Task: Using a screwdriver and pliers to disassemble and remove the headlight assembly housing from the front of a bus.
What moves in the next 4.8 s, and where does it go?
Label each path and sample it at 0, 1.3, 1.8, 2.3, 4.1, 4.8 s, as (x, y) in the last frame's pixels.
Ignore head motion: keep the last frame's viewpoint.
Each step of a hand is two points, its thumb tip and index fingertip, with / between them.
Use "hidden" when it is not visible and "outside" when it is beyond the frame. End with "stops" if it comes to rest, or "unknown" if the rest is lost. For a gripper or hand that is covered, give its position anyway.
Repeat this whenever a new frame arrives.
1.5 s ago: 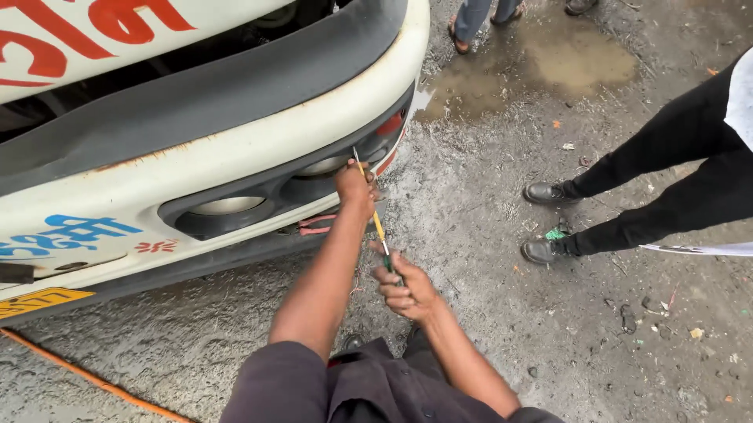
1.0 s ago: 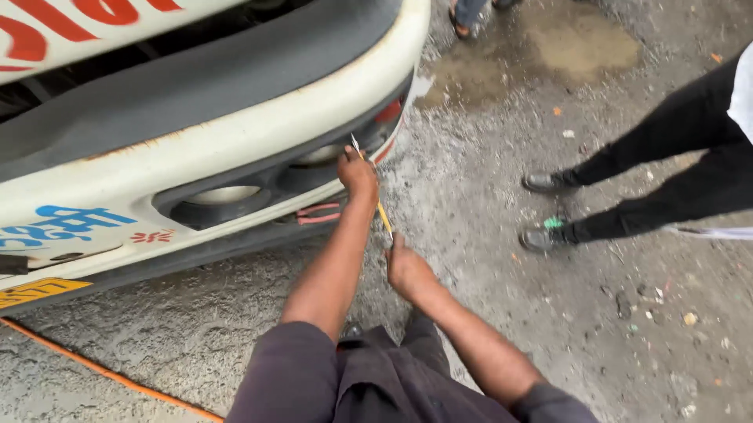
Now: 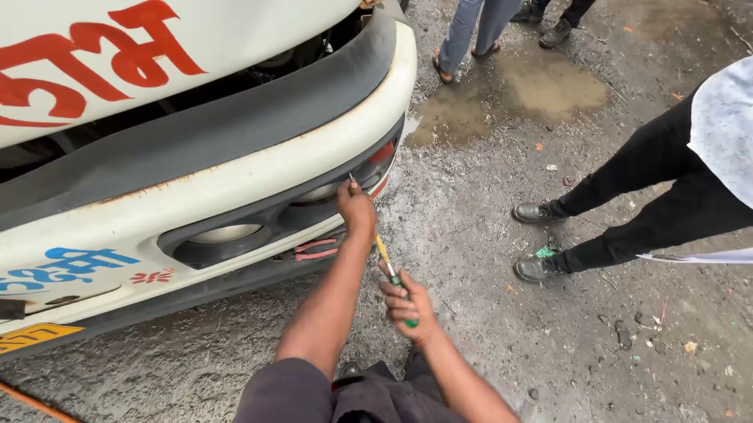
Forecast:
long yellow-shafted screwdriver with green handle: (382, 250) (385, 247) (381, 243) (378, 227) (391, 257) (378, 255)
left hand: (352, 183)/(353, 179) (358, 168)/(373, 172) (348, 174)/(361, 177) (359, 222)/(363, 230) (402, 297)/(424, 294) (404, 296)/(400, 299)
right hand: (385, 281)/(370, 272) (408, 272)/(387, 274) (391, 272)/(373, 268) (383, 267)/(391, 248) (377, 244)/(370, 246) (368, 253)/(372, 248)

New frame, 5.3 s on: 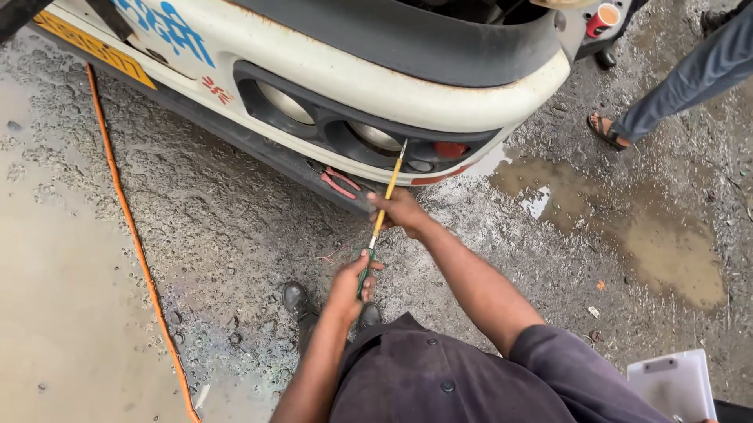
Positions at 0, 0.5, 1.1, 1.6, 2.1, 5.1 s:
long yellow-shafted screwdriver with green handle: (379, 219) (381, 209) (377, 209) (376, 205) (373, 205) (303, 162)
left hand: (365, 251)/(374, 263) (357, 241)/(381, 260) (368, 250)/(359, 254) (365, 246)/(360, 255) (356, 243)/(360, 255) (301, 201)/(290, 193)
right hand: (372, 200)/(376, 204) (376, 194)/(372, 197) (377, 193)/(376, 192) (373, 191)/(379, 193) (407, 138)/(407, 142) unknown

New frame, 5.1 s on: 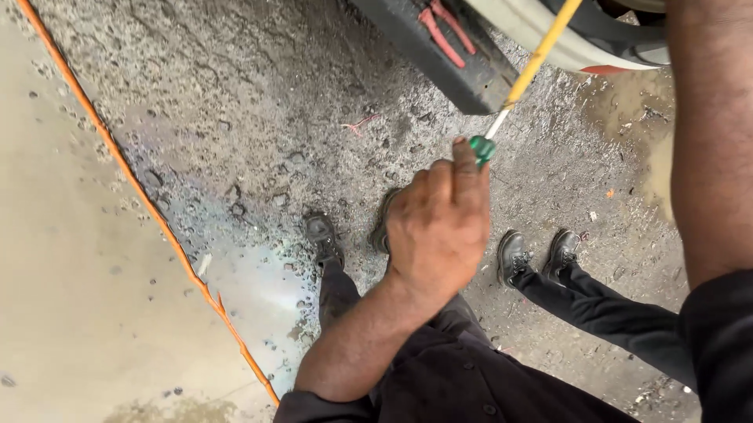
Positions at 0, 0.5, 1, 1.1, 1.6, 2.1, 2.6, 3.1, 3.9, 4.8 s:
long yellow-shafted screwdriver with green handle: (529, 71) (525, 101) (532, 111) (562, 105) (574, 86) (499, 139) (536, 112) (540, 122) (507, 140) (466, 130)
left hand: (485, 169)/(458, 142) (491, 186)/(453, 157) (487, 193)/(454, 181) (496, 196)/(460, 178) (567, 232)/(578, 192) (421, 200)/(421, 196) (454, 205)/(441, 183) (497, 203)/(466, 204) (482, 236)/(443, 227) (440, 210)/(405, 209)

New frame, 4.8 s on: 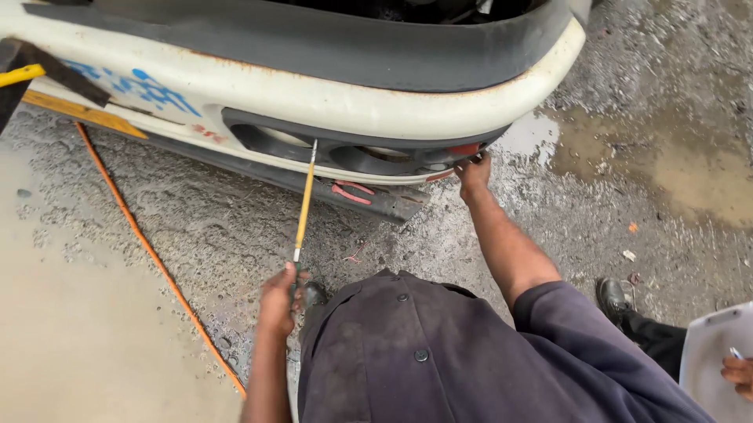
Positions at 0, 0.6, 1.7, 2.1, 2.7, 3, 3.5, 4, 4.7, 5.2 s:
long yellow-shafted screwdriver with green handle: (302, 223) (305, 224) (298, 213) (304, 213) (305, 201) (311, 203) (308, 196) (309, 198) (314, 196) (310, 191)
dark grey headlight housing bezel: (325, 149) (325, 149) (325, 149) (325, 149) (336, 134) (337, 132) (339, 136) (338, 131) stops
left hand: (295, 265)/(288, 271) (292, 259)/(312, 273) (298, 264)/(292, 271) (300, 263)/(300, 270) (298, 242)/(292, 252) (312, 246)/(309, 251) (320, 247)/(318, 257) (306, 241)/(301, 254) (307, 238)/(312, 244) (305, 237)/(306, 243)
right hand: (462, 157)/(477, 145) (467, 157)/(480, 147) (463, 168)/(472, 163) (411, 140)/(409, 140) (412, 122)/(410, 117) (410, 115)/(409, 109) stops

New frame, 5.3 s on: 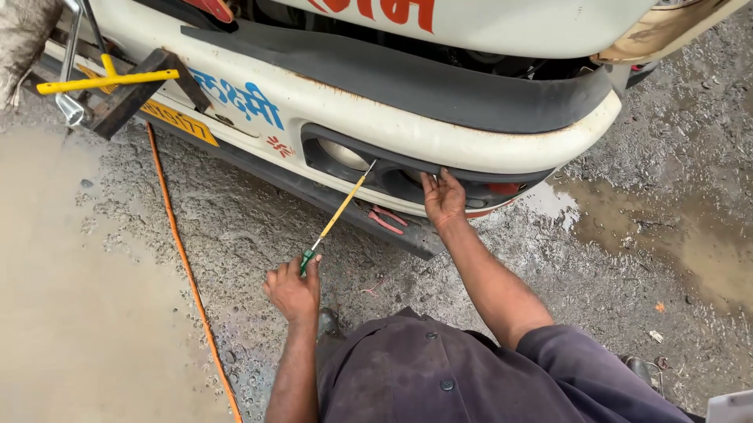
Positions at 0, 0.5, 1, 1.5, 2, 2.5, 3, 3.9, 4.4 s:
long yellow-shafted screwdriver with green handle: (337, 216) (348, 222) (353, 230) (358, 231) (354, 231) (345, 227) (342, 223) (339, 218) (340, 243)
dark grey headlight housing bezel: (380, 170) (386, 172) (387, 175) (389, 169) (377, 166) (360, 167) (363, 166) (362, 160) (347, 151)
left hand: (321, 259)/(307, 261) (334, 261)/(320, 271) (339, 260)/(342, 269) (341, 257)/(344, 270) (339, 259)/(350, 273) (336, 261)/(335, 270) (333, 266)/(330, 273) (333, 264)/(327, 273) (330, 284)/(339, 288)
right hand: (442, 169)/(438, 166) (411, 177)/(415, 167) (412, 156)/(413, 153) (418, 157)/(421, 151) (410, 149)/(412, 143) (411, 152)/(413, 146) (411, 155)/(415, 149) (406, 150)/(408, 144) (394, 160)/(399, 155)

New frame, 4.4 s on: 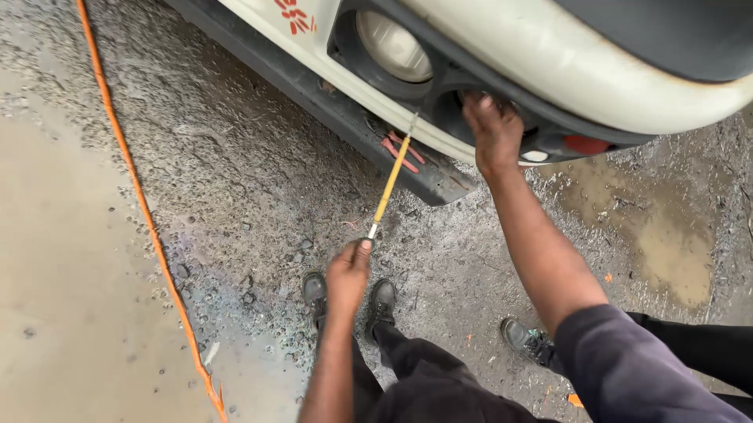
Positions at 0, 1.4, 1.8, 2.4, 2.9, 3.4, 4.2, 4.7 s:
long yellow-shafted screwdriver with green handle: (386, 195) (394, 163) (400, 154) (431, 167) (435, 164) (437, 173) (431, 177) (424, 183)
dark grey headlight housing bezel: (445, 79) (496, 68) stops
left hand: (370, 243)/(374, 248) (378, 213)/(367, 201) (392, 192)/(381, 191) (376, 196)/(390, 200) (391, 203)/(388, 194) (383, 209)/(379, 205) (357, 220)/(368, 214) (349, 219)/(367, 217)
right hand: (481, 106)/(480, 101) (418, 117)/(409, 117) (404, 175)/(387, 169) (395, 218)/(394, 229) (397, 208)/(402, 216) (404, 217)/(398, 212) (423, 215)/(409, 211) (400, 216)/(397, 210)

